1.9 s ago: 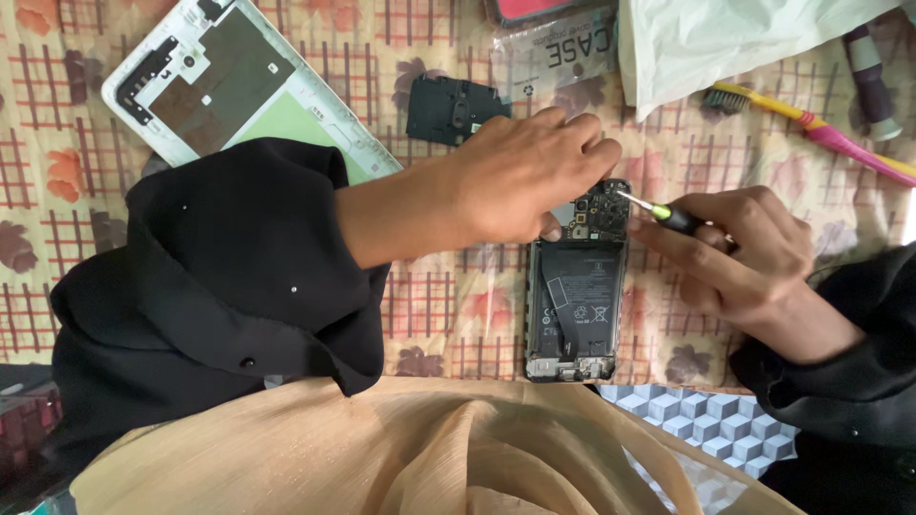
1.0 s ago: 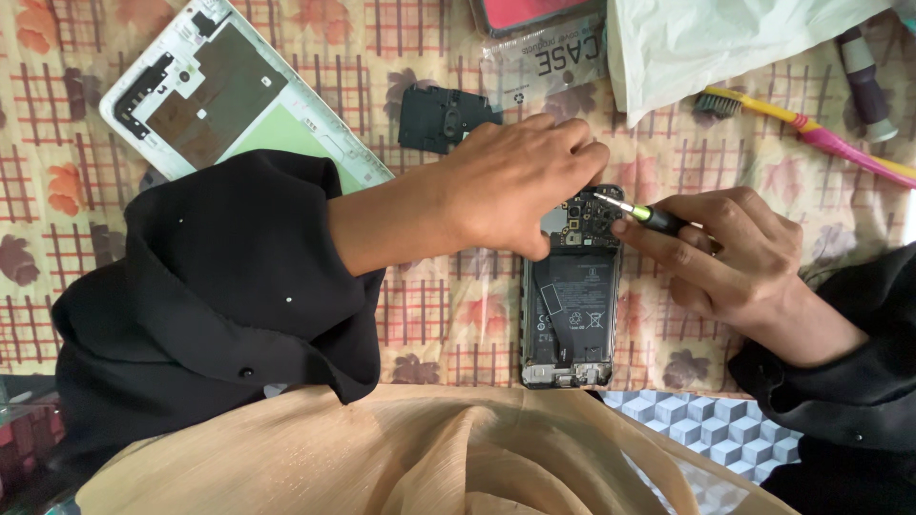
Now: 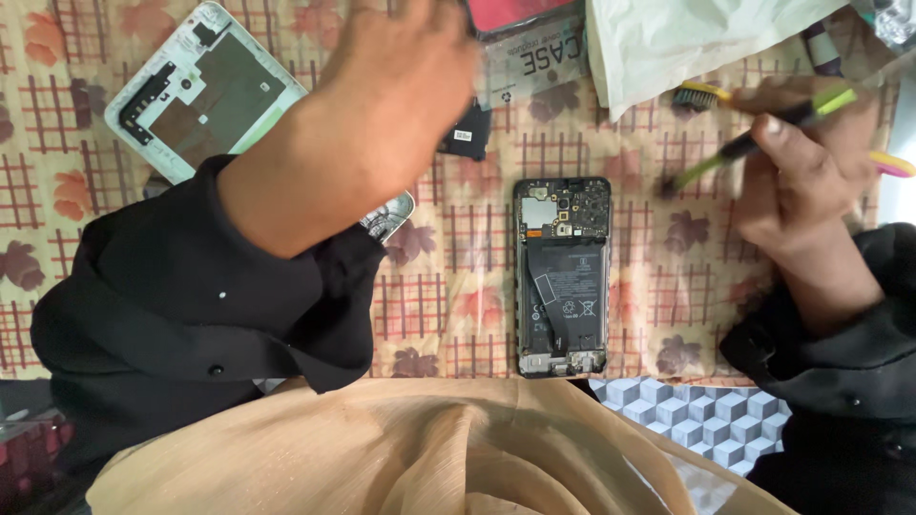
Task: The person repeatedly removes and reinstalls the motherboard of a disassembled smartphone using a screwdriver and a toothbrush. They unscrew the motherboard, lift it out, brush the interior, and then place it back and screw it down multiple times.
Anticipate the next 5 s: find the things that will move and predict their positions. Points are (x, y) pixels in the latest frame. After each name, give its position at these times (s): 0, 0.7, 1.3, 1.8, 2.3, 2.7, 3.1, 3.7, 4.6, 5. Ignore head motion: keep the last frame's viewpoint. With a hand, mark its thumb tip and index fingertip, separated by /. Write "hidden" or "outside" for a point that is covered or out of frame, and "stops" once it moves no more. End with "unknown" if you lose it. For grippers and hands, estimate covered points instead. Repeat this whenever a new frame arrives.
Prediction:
green and black screwdriver: (756, 140) (753, 153) (735, 166) (748, 209) (780, 153) (767, 171) (747, 179) (686, 209) (668, 215) (639, 238)
black plastic motherboard cover: (458, 129) (588, 210) (575, 205) (575, 209) (578, 213) (580, 212) (571, 209) stops
left hand: (418, 110)/(441, 59) (543, 247)/(603, 140) (538, 245)/(548, 152) (535, 238)/(574, 160) (547, 246)/(585, 184) (544, 235)/(550, 196) (572, 209)/(585, 186) (583, 192)/(586, 176) (577, 195)/(580, 181) (583, 192)/(584, 174)
right hand: (781, 135)/(756, 118) (742, 132)/(746, 115) (706, 157)/(725, 135) (714, 169)/(722, 156) (732, 180)/(914, 124) (708, 189)/outside (689, 188)/(896, 158) (647, 206)/(781, 216) (655, 211)/(680, 199) (683, 275)/(612, 230)

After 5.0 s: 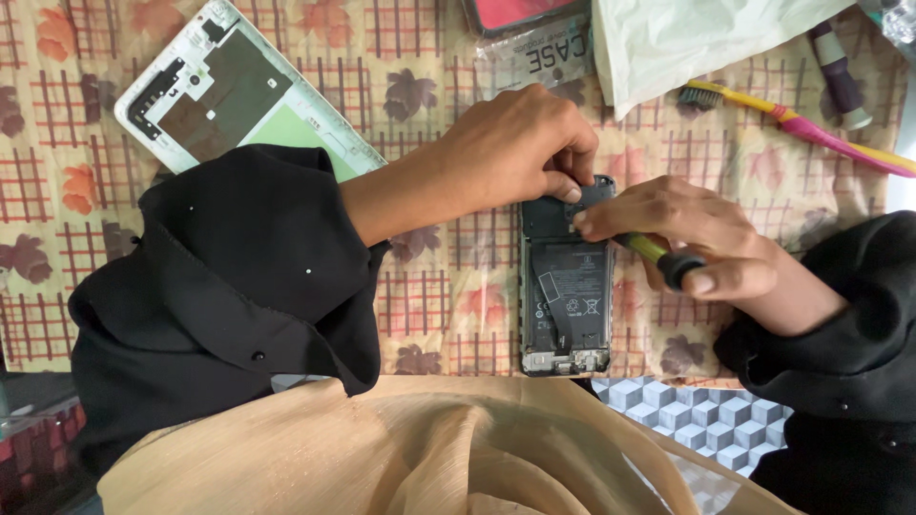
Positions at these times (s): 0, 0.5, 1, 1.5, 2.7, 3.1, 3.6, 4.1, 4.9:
green and black screwdriver: (633, 240) (644, 222) (672, 159) (655, 215) (665, 195) (657, 208) (646, 219) (661, 220) (683, 237)
black plastic motherboard cover: (565, 209) (566, 209) (567, 207) (574, 211) (574, 210) (569, 210) (574, 214) (578, 211) (586, 213)
left hand: (578, 194)/(579, 177) (571, 199)/(573, 179) (569, 195)/(572, 177) (548, 231)/(579, 185) (551, 236)/(538, 166) (545, 233)/(545, 173) (547, 248)/(541, 182) (543, 240)/(547, 175) (538, 235)/(534, 193)
right hand: (677, 276)/(606, 233) (615, 244)/(685, 219) (647, 192)/(747, 127) (634, 209)/(713, 181) (617, 205)/(757, 162) (612, 222)/(731, 181) (617, 246)/(691, 217) (615, 229)/(712, 212) (706, 295)/(751, 278)

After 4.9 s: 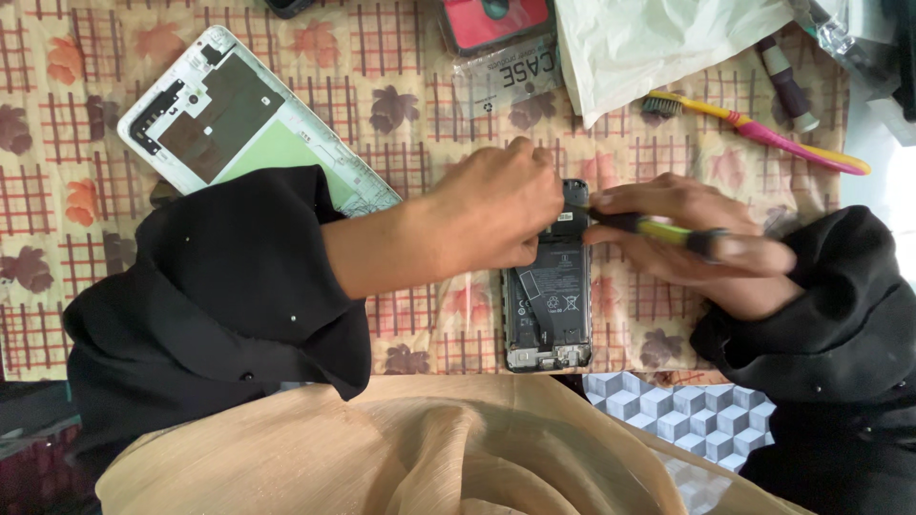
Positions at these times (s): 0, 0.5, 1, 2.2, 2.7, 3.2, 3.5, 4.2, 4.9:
green and black screwdriver: (641, 226) (644, 211) (628, 207) (626, 200) (634, 192) (678, 196) (696, 208) (695, 236) (677, 268)
left hand: (516, 235)/(511, 194) (517, 241)/(510, 208) (517, 238)/(514, 203) (515, 226)/(510, 193) (499, 228)/(496, 213) (494, 232)/(491, 213) (491, 233)/(487, 219) (515, 231)/(535, 175) (506, 235)/(504, 217)
right hand: (668, 281)/(700, 260) (718, 215)/(623, 207) (596, 227)/(680, 199) (600, 219)/(694, 186) (612, 206)/(706, 174) (650, 209)/(780, 213) (662, 228)/(671, 182) (793, 260)/(671, 221) (624, 256)/(625, 244)

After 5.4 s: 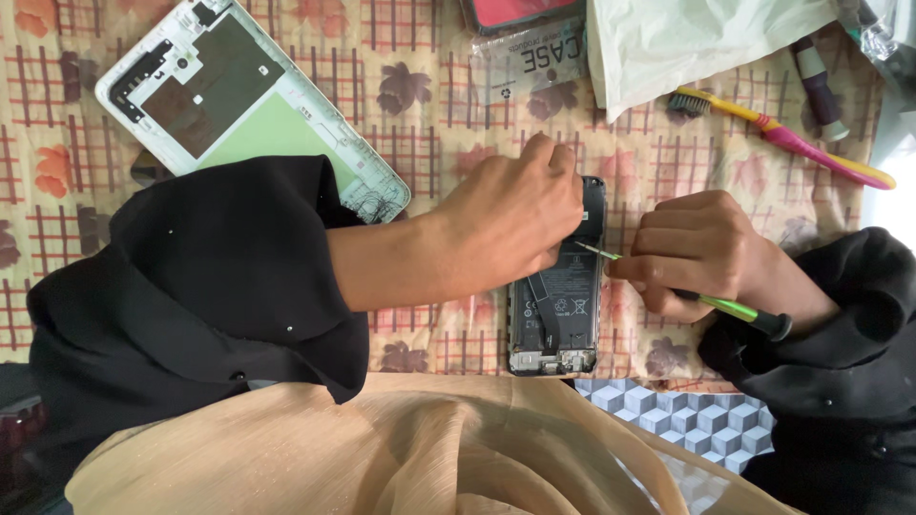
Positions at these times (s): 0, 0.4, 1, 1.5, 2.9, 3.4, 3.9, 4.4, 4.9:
green and black screwdriver: (684, 290) (667, 293) (663, 300) (664, 301) (656, 271) (669, 275) (651, 260) (701, 222) (693, 220)
black plastic motherboard cover: (587, 207) (586, 206) (586, 205) (594, 224) (455, 104) stops
left hand: (536, 245)/(519, 187) (542, 235)/(534, 174) (546, 218)/(540, 183) (562, 200)/(616, 146) (549, 187)/(577, 191) (551, 201)/(576, 192) (554, 201)/(575, 195) (544, 237)/(559, 167) (551, 222)/(573, 145)
right hand: (650, 258)/(626, 267) (639, 264)/(617, 265) (620, 291)/(608, 274) (627, 282)/(616, 280) (621, 256)/(610, 255) (635, 254)/(626, 258) (607, 250)/(619, 246) (680, 197)/(696, 197) (663, 192)/(677, 192)

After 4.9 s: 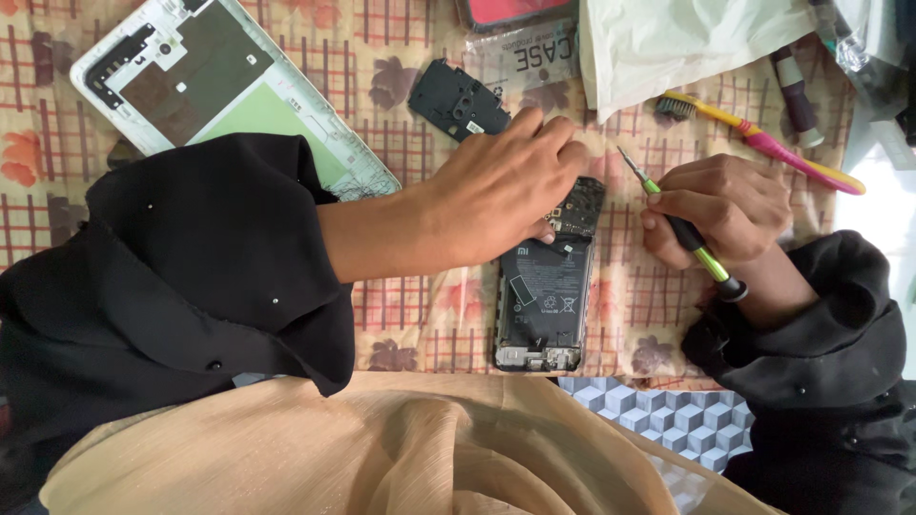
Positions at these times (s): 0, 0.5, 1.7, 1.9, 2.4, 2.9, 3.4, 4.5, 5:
green and black screwdriver: (680, 223) (687, 201) (635, 156) stops
phone motherboard: (570, 209) (516, 107) (391, 45) (373, 36) stops
yellow and pink toothbrush: (761, 140) (761, 140) (750, 142) (752, 129) (645, 181) (626, 187) (641, 180) (671, 207) (686, 195)
left hand: (543, 222)/(566, 147) (517, 108)/(518, 72) (451, 52)/(449, 19) (469, 268)/(483, 215) (507, 335)/(513, 296) (497, 332)/(511, 296) (509, 333)/(507, 299) (503, 333)/(504, 299) (495, 320)/(494, 298)
right hand: (652, 195)/(666, 195) (628, 194)/(666, 160) (769, 173)/(803, 130) (760, 147)/(781, 121) (674, 182)/(660, 164) (653, 194)/(641, 174) (667, 179)/(656, 161) (700, 213)/(694, 209) (707, 197)/(706, 196)

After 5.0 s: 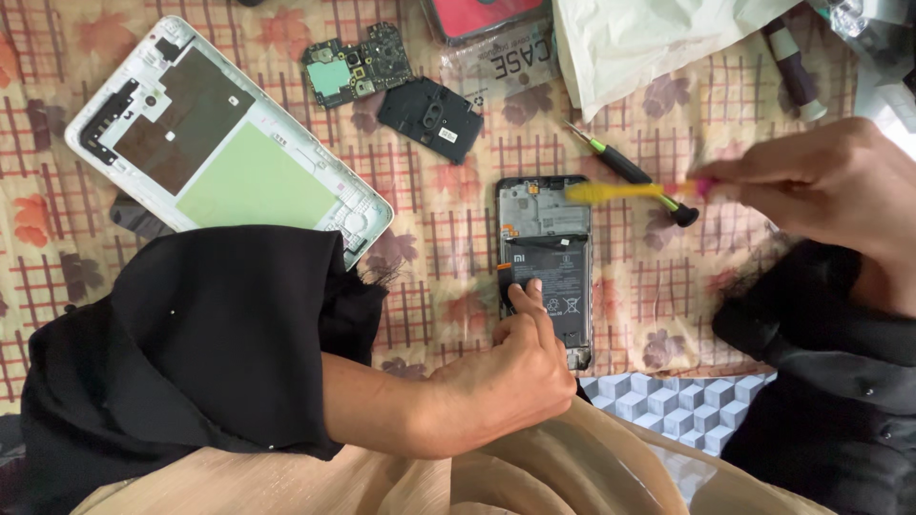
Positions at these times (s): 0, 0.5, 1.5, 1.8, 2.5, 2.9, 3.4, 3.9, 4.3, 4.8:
yellow and pink toothbrush: (694, 187) (679, 214) (619, 205) (605, 229) (612, 204) (618, 227) (665, 187) (635, 198) (642, 213) (656, 223)
left hand: (508, 334)/(505, 313) (506, 343)/(508, 311) (500, 340)/(508, 311) (502, 341)/(508, 312) (507, 339)/(510, 309) (511, 339)/(508, 313) (511, 331)/(510, 302) (505, 353)/(502, 319) (519, 351)/(523, 326) (511, 345)/(514, 311)
right hand: (716, 190)/(716, 188) (721, 211)/(706, 210) (631, 218)/(629, 212) (624, 251)/(610, 218) (631, 210)/(620, 189) (634, 234)/(624, 225) (683, 190)/(681, 174) (669, 216)/(660, 190) (678, 222)/(672, 213) (664, 234)/(651, 225)

